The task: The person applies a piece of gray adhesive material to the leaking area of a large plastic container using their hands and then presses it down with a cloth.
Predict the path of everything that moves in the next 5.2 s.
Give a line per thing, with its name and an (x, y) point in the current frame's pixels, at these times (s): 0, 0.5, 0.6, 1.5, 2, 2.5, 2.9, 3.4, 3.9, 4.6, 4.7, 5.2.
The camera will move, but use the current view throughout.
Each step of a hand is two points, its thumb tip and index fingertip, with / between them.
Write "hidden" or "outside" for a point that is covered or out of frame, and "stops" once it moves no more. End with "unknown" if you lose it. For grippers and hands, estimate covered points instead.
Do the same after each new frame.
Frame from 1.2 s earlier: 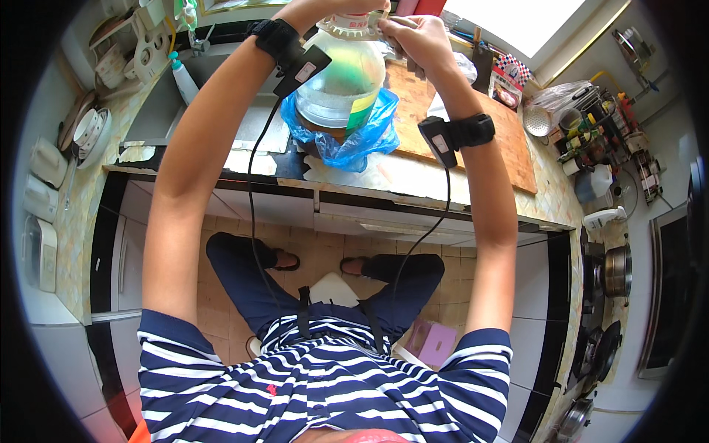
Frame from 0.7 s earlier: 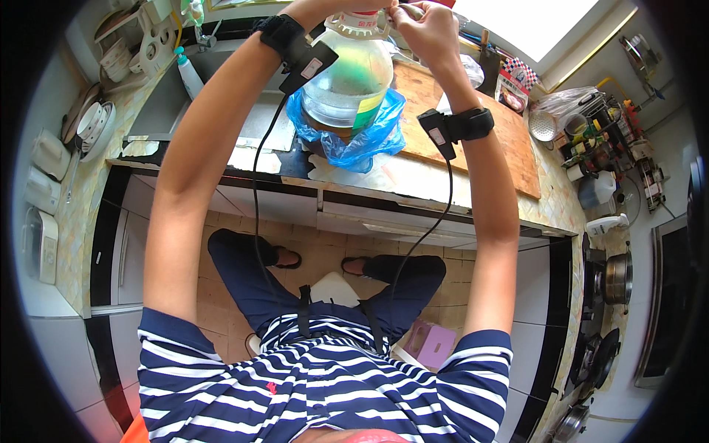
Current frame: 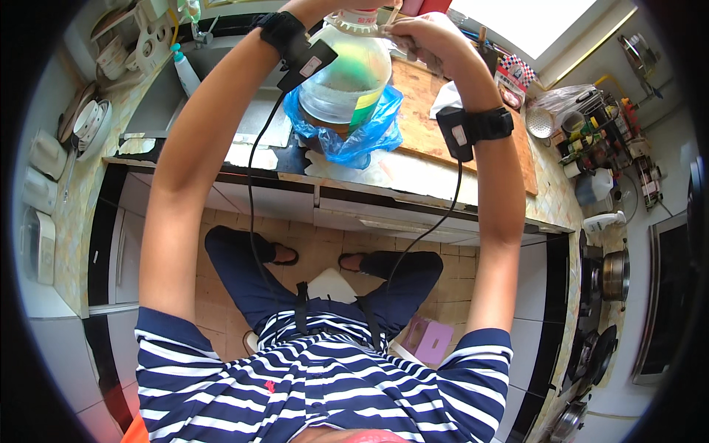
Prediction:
gray cloth: (417, 51) (412, 56) (425, 50) (451, 69) (429, 47) (419, 53) (423, 54) (424, 51) (428, 47) stops
left hand: (385, 4)/(389, 8) (382, 3)/(387, 8) (389, 3)/(394, 7) (397, 5)/(398, 5) (389, 1)/(394, 2) (393, 3)/(396, 3) (397, 3)/(402, 2) (401, 1)/(405, 2) (398, 3)/(402, 7) (398, 6)/(401, 12) stops
right hand: (390, 18)/(401, 36) (391, 30)/(397, 44) (407, 25)/(408, 34) (452, 33)/(446, 37) (416, 17)/(409, 21) (396, 26)/(396, 26) (399, 29)/(402, 33) (397, 24)/(404, 30) (398, 22)/(406, 27) (398, 18)/(409, 26) (397, 17)/(407, 25) (396, 22)/(403, 26)

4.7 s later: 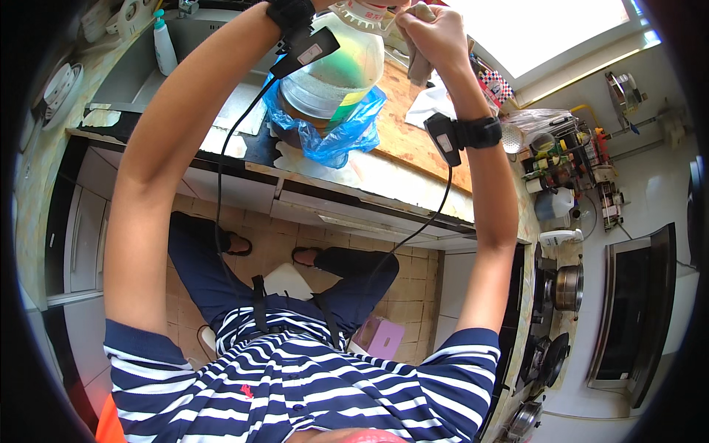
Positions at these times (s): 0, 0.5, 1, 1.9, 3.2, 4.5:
gray cloth: (419, 49) (421, 50) (425, 54) (423, 55) (420, 62) (409, 32)
right hand: (398, 18)/(405, 27) (396, 22)/(400, 27) (397, 25)/(401, 30) (401, 10)/(406, 29) (388, 25)/(402, 33) (402, 5)/(416, 16)

